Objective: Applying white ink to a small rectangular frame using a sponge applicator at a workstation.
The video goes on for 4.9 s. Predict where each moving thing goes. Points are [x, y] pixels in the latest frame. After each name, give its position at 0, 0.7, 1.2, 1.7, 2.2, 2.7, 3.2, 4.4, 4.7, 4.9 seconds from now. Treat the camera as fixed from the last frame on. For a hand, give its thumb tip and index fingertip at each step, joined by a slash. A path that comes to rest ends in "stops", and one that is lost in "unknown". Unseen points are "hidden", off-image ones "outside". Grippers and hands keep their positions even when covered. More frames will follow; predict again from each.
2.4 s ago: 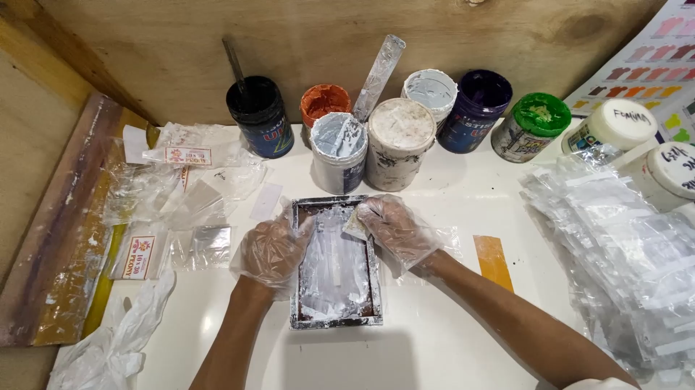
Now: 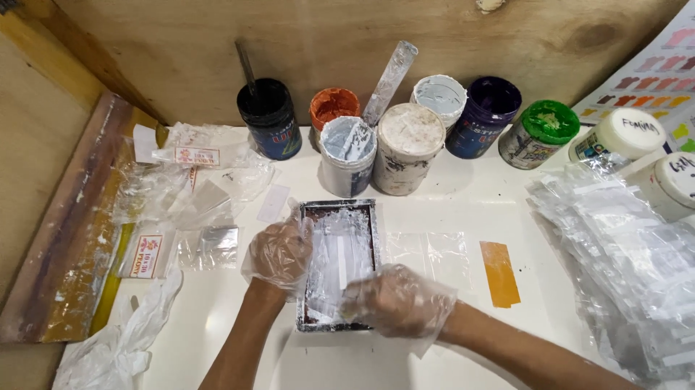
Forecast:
small rectangular screen-printing frame: [338, 265] [344, 267] [344, 269] [340, 266] [344, 272] [324, 257] [254, 243] [242, 241] stops
small yellow ink applicator: [349, 308] [356, 230] [351, 232] [345, 290] [395, 220] [408, 217] [416, 212] [415, 212] [358, 273] [352, 275]
clear plastic strip with white bands: [418, 255] [418, 255] [418, 255] [418, 255] [418, 255] [418, 255] [418, 255] [418, 255] [411, 270] [406, 269]
left hand: [262, 236]/[281, 230] [267, 232]/[284, 226] [267, 233]/[284, 228] [265, 230]/[285, 222] [269, 235]/[288, 234] [272, 222]/[279, 226] [210, 220]/[193, 233] [193, 224]/[183, 236] [197, 222]/[186, 236] [200, 217]/[182, 233]
right hand: [357, 309]/[353, 320] [373, 224]/[378, 225] [358, 234]/[354, 223] [346, 288]/[354, 305] [404, 210]/[406, 222] [416, 205]/[422, 210] [426, 200]/[425, 207] [460, 208]/[448, 205] [370, 266]/[360, 263] [359, 257]/[352, 257]

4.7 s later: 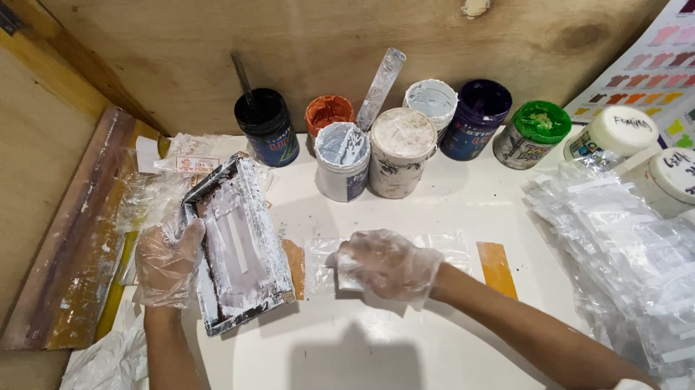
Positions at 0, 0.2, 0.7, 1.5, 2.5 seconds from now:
small rectangular screen-printing frame: [238, 245] [239, 246] [250, 249] [383, 269] [387, 265]
small yellow ink applicator: [345, 273] [339, 275] [358, 249] [417, 193] [405, 212]
clear plastic strip with white bands: [386, 265] [381, 264] [367, 267] [459, 240] [459, 240]
left hand: [192, 227]/[181, 241] [194, 223]/[177, 238] [207, 225]/[191, 240] [324, 217]/[302, 223] [308, 226]/[329, 213]
right hand: [357, 265]/[346, 263] [346, 257]/[338, 257] [366, 222]/[362, 220] [425, 176]/[423, 181] [412, 200]/[408, 204]

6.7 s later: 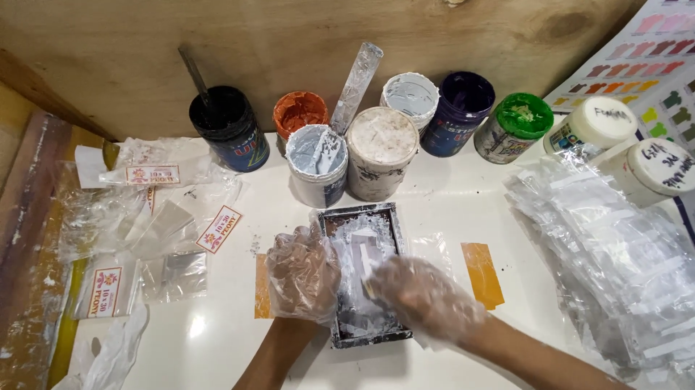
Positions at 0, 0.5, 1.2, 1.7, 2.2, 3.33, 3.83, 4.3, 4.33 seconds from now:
small rectangular screen-printing frame: [366, 274] [371, 278] [373, 276] [371, 278] [377, 276] [441, 277] [412, 278] stops
small yellow ink applicator: [371, 288] [399, 240] [467, 245] stops
clear plastic strip with white bands: [421, 255] [421, 255] [421, 255] [421, 255] [315, 280] [344, 285] [333, 283] stops
left hand: [337, 248]/[321, 240] [337, 244]/[321, 237] [263, 244]/[243, 223] [282, 265]/[276, 218] [301, 276]/[286, 227] [271, 278]/[274, 226] [281, 282]/[277, 227] stops
right hand: [400, 275]/[396, 272] [400, 234]/[390, 242] [406, 198]/[406, 198] [399, 251]/[419, 263] [405, 260]/[425, 266] [472, 253]/[480, 263] [441, 255]/[453, 265] stops

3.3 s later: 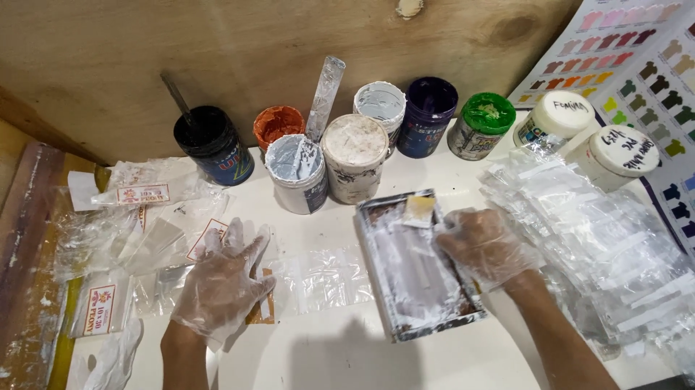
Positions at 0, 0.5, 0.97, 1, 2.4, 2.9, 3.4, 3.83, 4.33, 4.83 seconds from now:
small rectangular screen-printing frame: [417, 264] [393, 270] stops
small yellow ink applicator: [418, 210] [418, 210] [418, 210] [418, 210] [411, 219] [398, 220] [402, 222] [399, 235] [389, 224] [393, 255]
clear plastic strip with white bands: [326, 280] [319, 282] [319, 281] [319, 282] [270, 291] stops
left hand: [256, 277]/[257, 229] [269, 284]/[263, 232] [269, 282]/[262, 231] [268, 282]/[262, 231] [336, 233]/[318, 227] [350, 236]/[323, 234] [294, 251]/[337, 229] [297, 250]/[309, 239] [298, 252]/[320, 240] [297, 249]/[318, 237]
right hand: [446, 240]/[453, 249] [420, 246]/[432, 255] [417, 253]/[433, 260] [417, 250]/[430, 259] [452, 230]/[418, 198] [434, 219]/[405, 207] [406, 211]/[404, 223] [404, 236]/[405, 213] [452, 214]/[410, 207] [405, 254]/[395, 256]

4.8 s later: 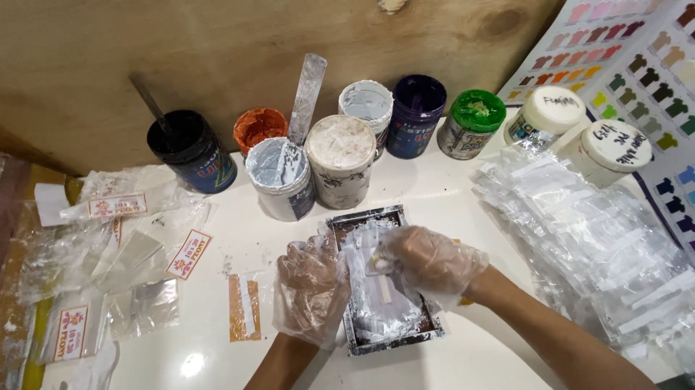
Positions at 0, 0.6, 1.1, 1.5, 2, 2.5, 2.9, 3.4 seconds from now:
small yellow ink applicator: [380, 262] [370, 258] [387, 240] [378, 229] [379, 271] [392, 310] [378, 246] [377, 290]
left hand: [281, 258]/[303, 245] [287, 265]/[301, 249] [331, 265]/[297, 256] [329, 261]/[305, 255] [282, 261]/[297, 249] [275, 260]/[330, 240] [281, 261]/[325, 236] [295, 269]/[333, 246]
right hand: [396, 259]/[385, 261] [379, 253]/[374, 262] [398, 224]/[394, 226] [413, 245]/[392, 221] [402, 258]/[396, 249] [403, 313]/[396, 309] [413, 248]/[404, 238] [406, 270]/[403, 269]

